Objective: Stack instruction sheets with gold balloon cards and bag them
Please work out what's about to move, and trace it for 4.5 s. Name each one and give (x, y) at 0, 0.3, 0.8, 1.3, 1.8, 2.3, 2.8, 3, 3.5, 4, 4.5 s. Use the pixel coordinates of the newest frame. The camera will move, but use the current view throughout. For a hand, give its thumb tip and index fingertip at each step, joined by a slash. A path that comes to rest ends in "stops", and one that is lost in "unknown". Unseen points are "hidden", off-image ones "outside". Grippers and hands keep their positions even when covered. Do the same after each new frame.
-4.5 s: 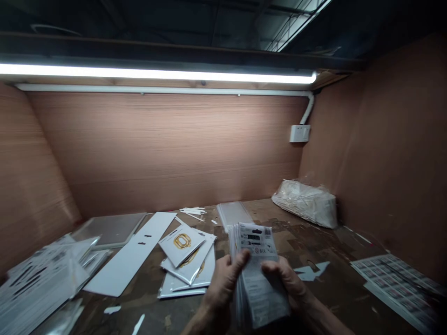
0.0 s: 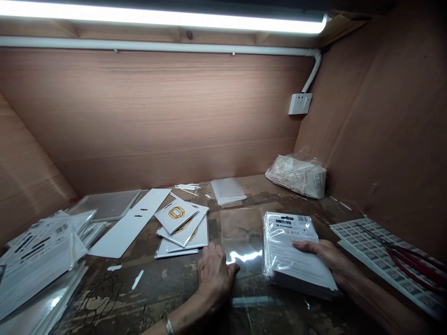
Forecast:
stack of packaged balloon cards: (296, 251) (297, 253) (297, 253) (299, 252) (299, 296) (260, 307) (268, 304) (275, 304) (277, 302) (280, 300) (293, 298)
clear plastic bag: (243, 256) (245, 256) (260, 262) (249, 250) (246, 244) (239, 237) (231, 244) stops
left hand: (234, 262)/(224, 260) (247, 263)/(231, 252) (244, 257)/(241, 236) (247, 261)/(241, 259) (240, 245)/(232, 254) (235, 257)/(229, 264) (222, 268)/(217, 272) (221, 270)/(216, 274) (240, 283)/(246, 270) (248, 276)/(243, 273) (255, 285)/(249, 267)
right hand: (294, 245)/(292, 247) (293, 245)/(292, 246) (294, 245)/(292, 245) (300, 246)/(295, 246) (339, 321)/(307, 298) outside/(271, 322) (293, 315)/(276, 307) (308, 322)/(277, 308) (306, 318)/(283, 311) (311, 315)/(281, 302) (329, 316)/(292, 298)

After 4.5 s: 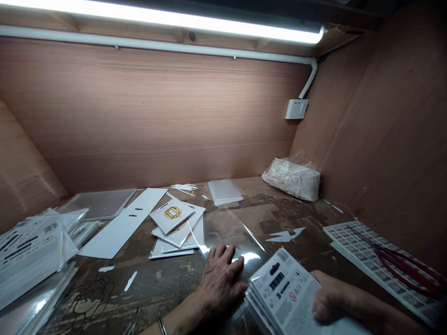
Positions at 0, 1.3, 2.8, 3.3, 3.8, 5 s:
stack of packaged balloon cards: (288, 298) (275, 287) (299, 306) (299, 304) (299, 298) (263, 281)
clear plastic bag: (230, 244) (240, 244) (239, 246) (250, 248) (235, 252) (211, 227)
left hand: (250, 285)/(245, 268) (247, 245)/(248, 244) (253, 273)/(256, 269) (261, 271)/(264, 268) (210, 247)/(208, 253) (220, 283)/(203, 247)
right hand: (322, 314)/(286, 298) (292, 300)/(269, 284) outside/(274, 293) outside/(265, 279) (324, 323)/(286, 286) (276, 284)/(247, 265)

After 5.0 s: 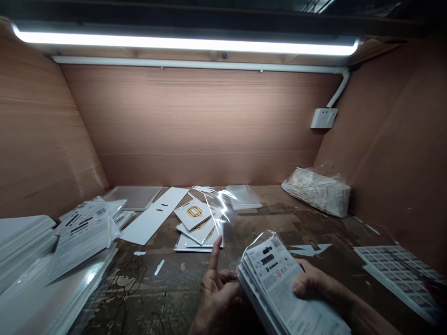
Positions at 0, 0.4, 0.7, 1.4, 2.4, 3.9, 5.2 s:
stack of packaged balloon cards: (285, 288) (279, 289) (278, 289) (262, 285) (259, 286) (263, 266) (257, 263)
clear plastic bag: (234, 228) (233, 231) (233, 229) (233, 227) (222, 225) (244, 204) (245, 209)
left hand: (243, 281)/(225, 246) (237, 284)/(235, 262) (235, 285)/(231, 262) (221, 262)/(222, 266) (220, 264)/(218, 261) (226, 252)/(220, 243) (229, 241)/(230, 236)
right hand: (300, 294)/(269, 271) (293, 290)/(260, 271) (293, 291)/(259, 276) (283, 293)/(259, 269) (280, 298)/(255, 273) (281, 275)/(268, 256) (272, 270)/(262, 251)

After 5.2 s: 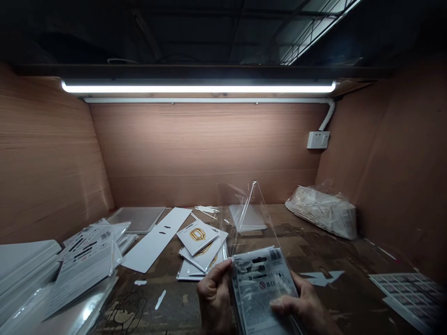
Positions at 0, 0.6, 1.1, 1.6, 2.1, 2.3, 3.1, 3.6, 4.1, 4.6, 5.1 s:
stack of packaged balloon cards: (264, 294) (270, 292) (276, 304) (260, 287) (269, 304) (265, 298) (254, 273) (251, 276) (255, 281) (252, 277) (252, 267)
clear plastic bag: (248, 233) (256, 227) (269, 268) (256, 254) (268, 288) (264, 285) (254, 273) (251, 276) (255, 281) (252, 277) (253, 277)
left hand: (233, 268)/(234, 263) (242, 263)/(245, 272) (252, 311)/(254, 304) (247, 316)/(250, 297) (254, 308)/(246, 286) (254, 307)/(252, 288) (250, 289)/(247, 273) (249, 299)/(245, 278) (245, 281)/(234, 246) (247, 261)/(240, 254) (245, 288)/(234, 281)
right hand: (280, 303)/(269, 280) (287, 305)/(278, 281) (298, 316)/(290, 307) (281, 308)/(267, 287) (283, 318)/(270, 292) (287, 321)/(273, 281) (274, 284)/(261, 269) (270, 290)/(260, 265) (276, 278)/(265, 248) (273, 270)/(260, 254) (262, 259)/(262, 262)

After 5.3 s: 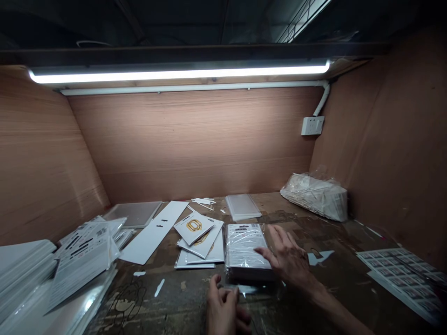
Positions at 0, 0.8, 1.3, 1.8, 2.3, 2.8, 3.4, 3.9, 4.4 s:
stack of packaged balloon cards: (247, 251) (244, 238) (243, 239) (242, 236) (241, 234) (251, 239) (249, 239) (248, 240) (256, 247)
clear plastic bag: (249, 261) (245, 250) (243, 251) (244, 251) (243, 248) (257, 254) (252, 252) (250, 253) (257, 258)
right hand: (258, 250)/(263, 231) (248, 252)/(240, 249) (257, 254)/(248, 254) (253, 246)/(251, 248) (260, 243)/(252, 236) (280, 256)/(275, 254) (271, 250)/(263, 246) (267, 248)/(260, 240) (268, 233)/(263, 219)

